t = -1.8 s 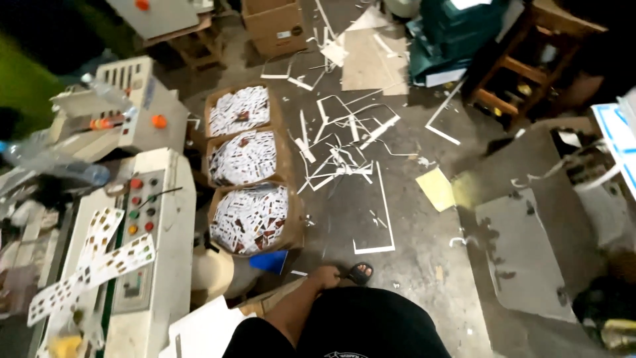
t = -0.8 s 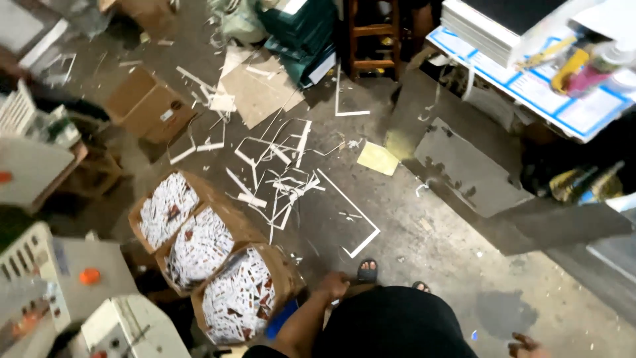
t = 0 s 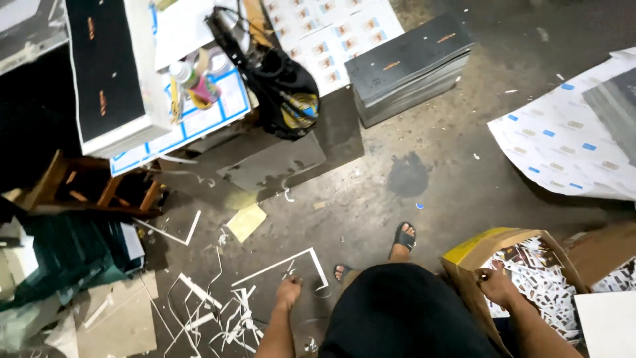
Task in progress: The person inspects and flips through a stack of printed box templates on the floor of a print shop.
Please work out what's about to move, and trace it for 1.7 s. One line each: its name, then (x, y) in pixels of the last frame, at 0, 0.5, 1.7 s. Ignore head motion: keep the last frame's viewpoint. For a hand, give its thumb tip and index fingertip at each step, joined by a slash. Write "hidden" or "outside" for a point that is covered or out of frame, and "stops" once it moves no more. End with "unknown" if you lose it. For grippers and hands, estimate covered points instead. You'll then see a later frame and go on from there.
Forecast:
left hand: (304, 279)/(302, 278) (392, 216)/(387, 215) (399, 94)/(395, 102)
right hand: (479, 279)/(476, 270) (537, 247)/(536, 241) (529, 162)/(532, 165)

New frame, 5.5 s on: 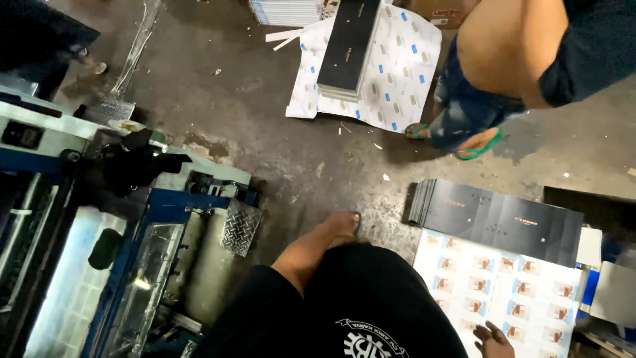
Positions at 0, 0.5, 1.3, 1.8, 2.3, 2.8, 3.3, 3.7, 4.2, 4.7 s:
left hand: (357, 228)/(351, 224) (333, 247)/(324, 242) (341, 219)/(336, 219) (343, 213)/(343, 210) (385, 103)/(377, 107) (502, 133)/(492, 136) (542, 140)/(536, 143) (600, 84)/(595, 84) (546, 190)/(538, 198) (591, 200)/(596, 205)

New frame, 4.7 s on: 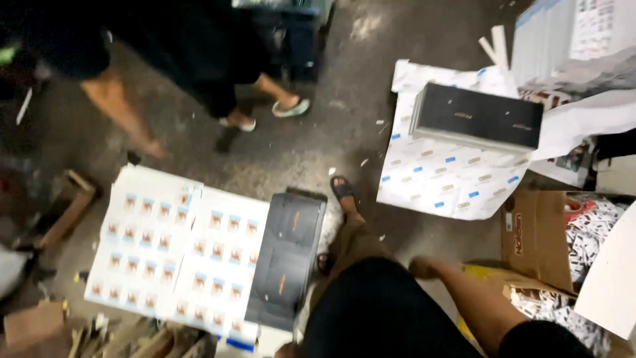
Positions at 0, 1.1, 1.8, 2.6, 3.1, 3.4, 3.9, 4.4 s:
left hand: (290, 304)/(287, 310) (312, 346)/(310, 343) (299, 327)/(299, 324) (289, 326)/(287, 323) (301, 331)/(302, 331) (295, 328)/(293, 325) (299, 318)/(296, 316) (281, 294)/(278, 290)
right hand: (413, 273)/(411, 274) (416, 239)/(415, 233) (395, 231)/(392, 222) (391, 228)/(388, 220) (393, 222)/(392, 214) (399, 225)/(399, 216) (411, 233)/(410, 223) (413, 249)/(414, 242)

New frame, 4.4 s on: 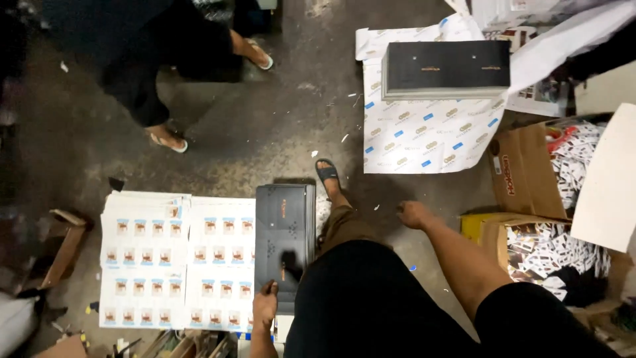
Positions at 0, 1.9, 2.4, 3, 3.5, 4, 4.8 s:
right hand: (396, 213)/(398, 206) (401, 225)/(403, 219) (396, 223)/(398, 216) (393, 226)/(394, 221) (394, 225)/(395, 220) (395, 221)/(396, 215) (394, 220)/(395, 214)

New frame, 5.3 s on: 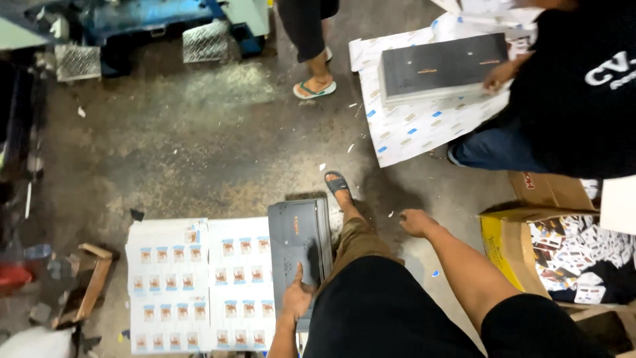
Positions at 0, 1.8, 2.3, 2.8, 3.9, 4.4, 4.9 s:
left hand: (310, 288)/(296, 263) (328, 320)/(323, 318) (345, 345)/(346, 342) (336, 353)/(329, 350) (317, 329)/(317, 319) (319, 334)/(324, 323) (351, 315)/(350, 317)

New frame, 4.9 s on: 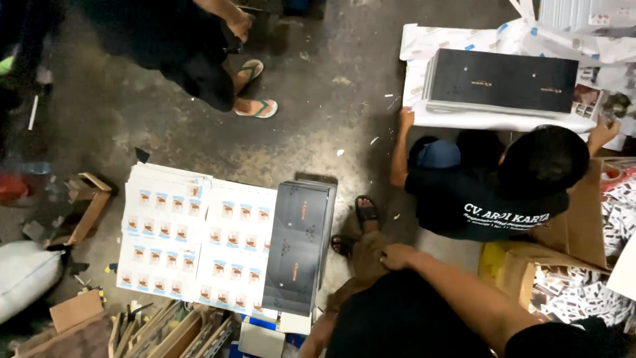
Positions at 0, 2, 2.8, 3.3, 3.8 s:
batch of black printed box templates: (295, 249) (295, 249) (295, 249) (297, 230) (293, 235)
right hand: (379, 261)/(382, 254) (370, 243)/(370, 238) (311, 193)/(312, 179) (311, 194)/(312, 179) (300, 201)/(297, 189)

